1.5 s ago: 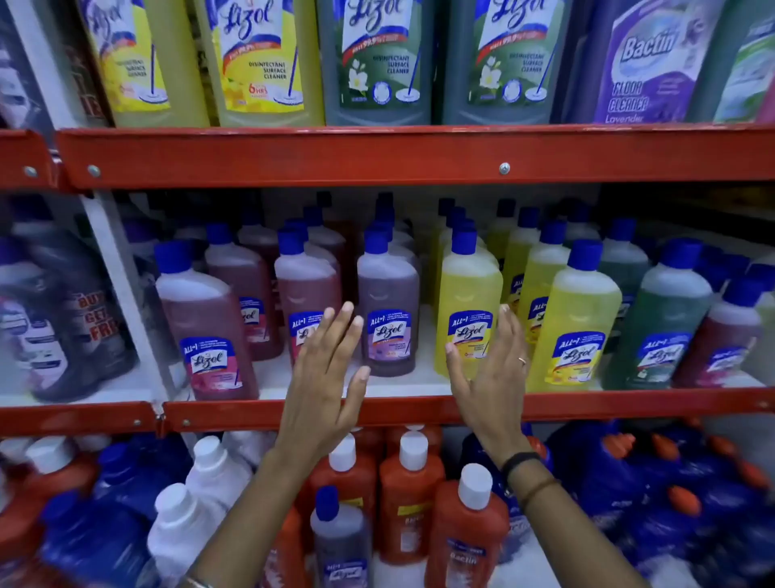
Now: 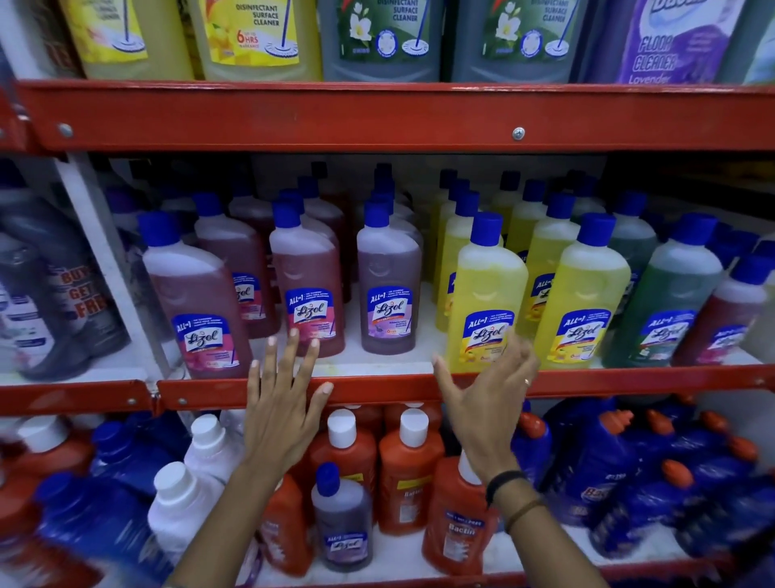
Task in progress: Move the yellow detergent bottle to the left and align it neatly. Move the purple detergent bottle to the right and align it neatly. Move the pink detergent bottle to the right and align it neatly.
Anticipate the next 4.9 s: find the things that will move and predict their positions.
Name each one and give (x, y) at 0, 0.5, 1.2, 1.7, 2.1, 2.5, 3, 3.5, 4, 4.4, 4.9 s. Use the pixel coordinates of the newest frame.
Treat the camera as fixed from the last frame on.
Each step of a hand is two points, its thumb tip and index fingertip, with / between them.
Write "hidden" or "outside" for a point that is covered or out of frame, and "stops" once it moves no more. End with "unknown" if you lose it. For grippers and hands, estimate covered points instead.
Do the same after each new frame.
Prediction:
purple Lizol bottle: (389, 281) (390, 274) (394, 294) (398, 299) (398, 299) (398, 299) (398, 299) (398, 299) (398, 299) (395, 298) (391, 299)
pink Lizol bottle: (308, 282) (308, 282) (308, 282) (308, 282) (313, 279) (306, 287) (302, 298) (296, 301) stops
left hand: (327, 382)/(311, 341) (317, 388)/(303, 346) (317, 393)/(301, 349) (272, 421)/(259, 373) (267, 423)/(256, 372) (268, 423)/(256, 374) (270, 415)/(253, 365) (289, 374)/(258, 316) (289, 375)/(274, 333) (387, 377)/(361, 314) (379, 374)/(355, 320)
right hand: (437, 356)/(509, 330) (351, 324)/(425, 286) (358, 349)/(433, 309) (300, 368)/(341, 332) (275, 322)/(351, 282) (273, 336)/(348, 291) (265, 350)/(346, 310) (315, 345)/(319, 328) (370, 352)/(369, 329) (428, 334)/(410, 320) (443, 336)/(418, 325)

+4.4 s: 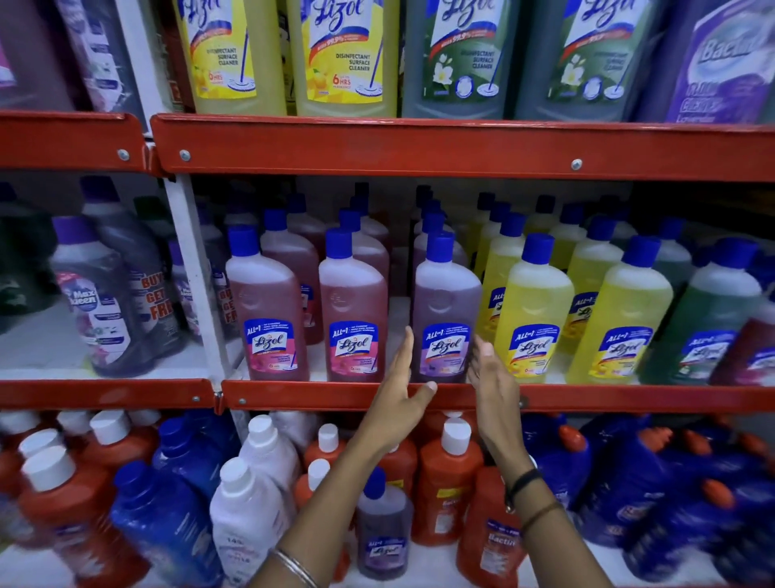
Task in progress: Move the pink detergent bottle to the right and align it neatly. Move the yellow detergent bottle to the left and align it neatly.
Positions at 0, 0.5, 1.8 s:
left hand: (439, 383)/(415, 324) (428, 381)/(405, 330) (517, 376)/(493, 323)
right hand: (482, 343)/(461, 330) (496, 346)/(469, 335) (602, 339)/(556, 330)

